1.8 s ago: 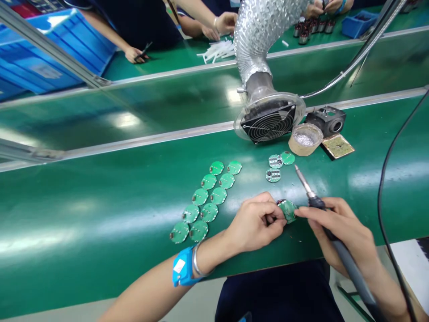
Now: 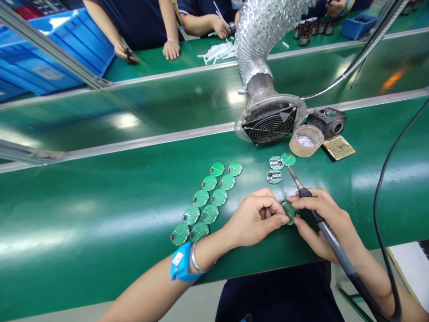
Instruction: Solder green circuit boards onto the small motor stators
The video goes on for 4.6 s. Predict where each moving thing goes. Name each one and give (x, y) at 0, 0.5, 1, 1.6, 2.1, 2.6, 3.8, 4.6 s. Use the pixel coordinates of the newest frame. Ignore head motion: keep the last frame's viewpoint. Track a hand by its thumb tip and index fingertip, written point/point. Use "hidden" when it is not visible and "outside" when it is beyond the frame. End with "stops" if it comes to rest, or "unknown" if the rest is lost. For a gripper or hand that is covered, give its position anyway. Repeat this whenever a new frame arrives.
soldering iron: (324, 228) (305, 232) (351, 255) (348, 266) (338, 179) (315, 218) (314, 216) (309, 235)
round green circuit board: (290, 212) (287, 217) (289, 211) (289, 211) (290, 212) (283, 210) (287, 216) (283, 218)
small motor stator: (284, 208) hidden hidden hidden hidden (284, 219) (287, 223) (283, 223)
left hand: (291, 219)/(284, 221) (282, 214)/(277, 215) (280, 213)/(280, 216) (280, 212)/(279, 216) (281, 215)/(280, 216) (277, 219)/(277, 215) (290, 234)/(287, 209) (283, 228)/(289, 205)
right hand: (298, 217)/(292, 207) (296, 216)/(278, 211) (334, 247)/(316, 230) (328, 248)/(310, 239) (320, 172)/(314, 160) (289, 207)/(285, 211) (290, 223)/(283, 204) (288, 225)/(292, 212)

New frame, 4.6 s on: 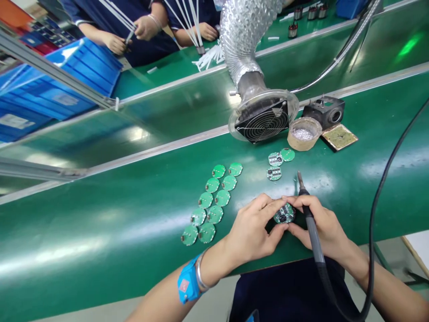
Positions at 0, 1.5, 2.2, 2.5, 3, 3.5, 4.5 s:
soldering iron: (312, 228) (307, 229) (309, 223) (309, 224) (313, 211) (317, 200) (334, 215)
round green circuit board: (284, 213) (258, 226) (240, 234) (237, 235) (254, 207) (265, 189) hidden
small motor stator: (285, 218) (261, 229) (236, 236) (230, 239) (250, 208) (261, 189) hidden
small motor stator: hidden hidden hidden (110, 141) (110, 141) (119, 138) (253, 182)
left hand: (285, 223)/(289, 200) (283, 226)/(278, 198) (269, 212)/(274, 210) (270, 211)/(276, 212) (178, 170)/(179, 164) (131, 137)/(125, 137) (293, 224)/(292, 187)
right hand: (291, 220)/(293, 206) (288, 224)/(288, 200) (287, 221)/(291, 200) (286, 221)/(291, 200) unknown

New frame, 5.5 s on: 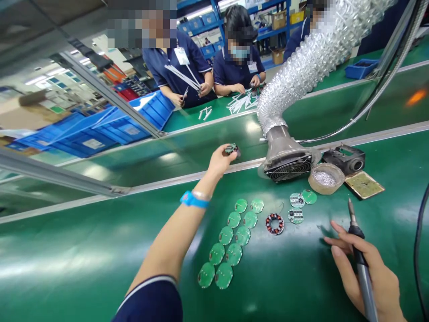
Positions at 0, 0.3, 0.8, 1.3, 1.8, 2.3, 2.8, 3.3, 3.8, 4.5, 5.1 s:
soldering iron: (361, 259) (360, 261) (317, 268) (321, 250) (342, 261) (357, 261) (366, 286) (343, 285) (335, 280) (329, 290) outside
round green circuit board: (231, 148) (226, 147) (177, 194) stops
small motor stator: (232, 153) (227, 152) (179, 196) stops
small motor stator: (275, 224) (275, 224) (300, 261) (314, 271) (314, 271) (314, 271) (314, 271) (310, 269) (306, 270) (303, 282) (311, 273)
round green circuit board: (296, 216) (296, 216) (296, 216) (296, 216) (295, 214) (298, 224) (320, 247) (317, 266) (309, 265) stops
left hand: (236, 155)/(234, 148) (237, 161)/(232, 150) (286, 249)/(280, 224) (284, 247)/(286, 247) (297, 224)/(293, 207) (292, 220)/(293, 235) (320, 242)/(313, 258) (294, 251)/(303, 245) (290, 258)/(287, 247) (307, 272)/(304, 245) (303, 274)/(306, 277)
right hand: (333, 249)/(339, 235) (335, 248)/(339, 235) (295, 264)/(301, 244) (312, 240)/(301, 235) (319, 244)/(315, 237) (320, 243)/(326, 230) (320, 266)/(326, 249) (334, 280)/(313, 265) (328, 280)/(301, 259) (305, 262)/(294, 262) (355, 297)/(333, 272)

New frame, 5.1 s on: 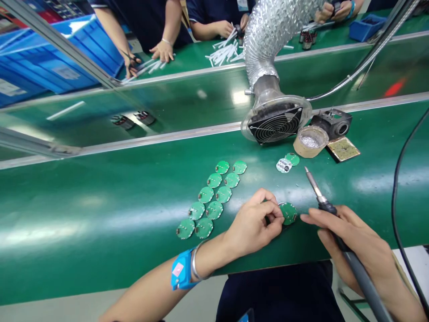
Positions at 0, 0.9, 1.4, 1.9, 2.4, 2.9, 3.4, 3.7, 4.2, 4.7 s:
soldering iron: (343, 247) (345, 276) (345, 281) (319, 233) (314, 232) (314, 232) (310, 231) (310, 232) (322, 233) (321, 243)
left hand: (279, 220)/(282, 222) (279, 217)/(280, 221) (279, 217)/(280, 220) (279, 217)/(280, 219) (268, 226)/(276, 227) (273, 216)/(273, 217) (272, 220)/(271, 218) (263, 220)/(260, 201) (281, 220)/(281, 222) (281, 222)/(284, 227)
right hand: (323, 231)/(308, 211) (332, 264)/(316, 248) (331, 265)/(315, 251) (299, 226)/(290, 217) (295, 222)/(287, 214) (294, 221)/(288, 214) (293, 220)/(286, 213) (292, 220)/(285, 213) (295, 221)/(292, 213) (303, 225)/(294, 217)

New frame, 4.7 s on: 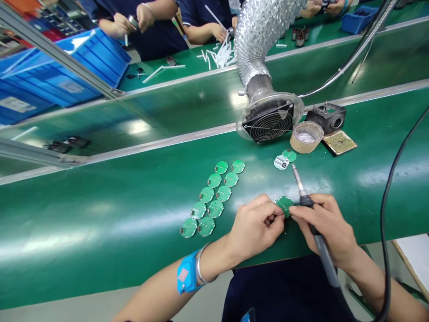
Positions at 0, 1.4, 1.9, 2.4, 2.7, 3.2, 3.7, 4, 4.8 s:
soldering iron: (317, 234) (348, 252) (349, 263) (315, 222) (314, 222) (309, 211) (326, 217) (342, 240) (345, 175)
left hand: (279, 216)/(282, 221) (278, 213)/(279, 219) (277, 212)/(279, 218) (278, 213)/(278, 217) (280, 222)/(282, 221) (285, 214)/(278, 217) (276, 208)/(275, 212) stops
right hand: (301, 219)/(290, 210) (331, 247)/(318, 232) (332, 250)/(316, 243) (297, 213)/(288, 206) (296, 215)/(286, 204) (290, 202)/(283, 196) (307, 207)/(294, 192) (323, 230)/(306, 216) (324, 173)/(319, 155)

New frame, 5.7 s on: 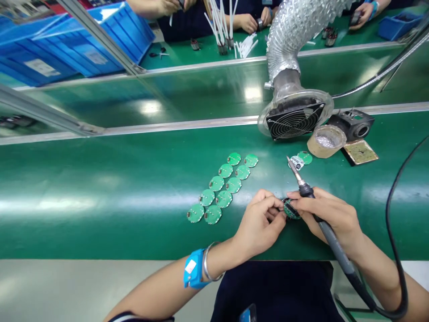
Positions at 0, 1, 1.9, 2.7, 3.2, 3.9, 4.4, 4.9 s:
soldering iron: (323, 224) (324, 213) (328, 216) (317, 235) (309, 234) (314, 232) stops
small motor stator: (289, 213) (288, 201) (296, 221) (293, 224) (295, 224) (293, 219) stops
round green circuit board: (292, 208) (293, 198) (296, 216) stops
left hand: (283, 215)/(286, 213) (280, 205)/(288, 202) (298, 231)/(297, 207) (293, 230)/(299, 207) (304, 235)/(304, 209) (282, 210)/(281, 214) (275, 216)/(280, 221) (293, 215)/(281, 213)
right hand: (301, 207)/(293, 211) (311, 204)/(294, 205) (299, 228)/(304, 210) (294, 230)/(302, 215) (295, 231)/(300, 204) (292, 230)/(298, 208) stops

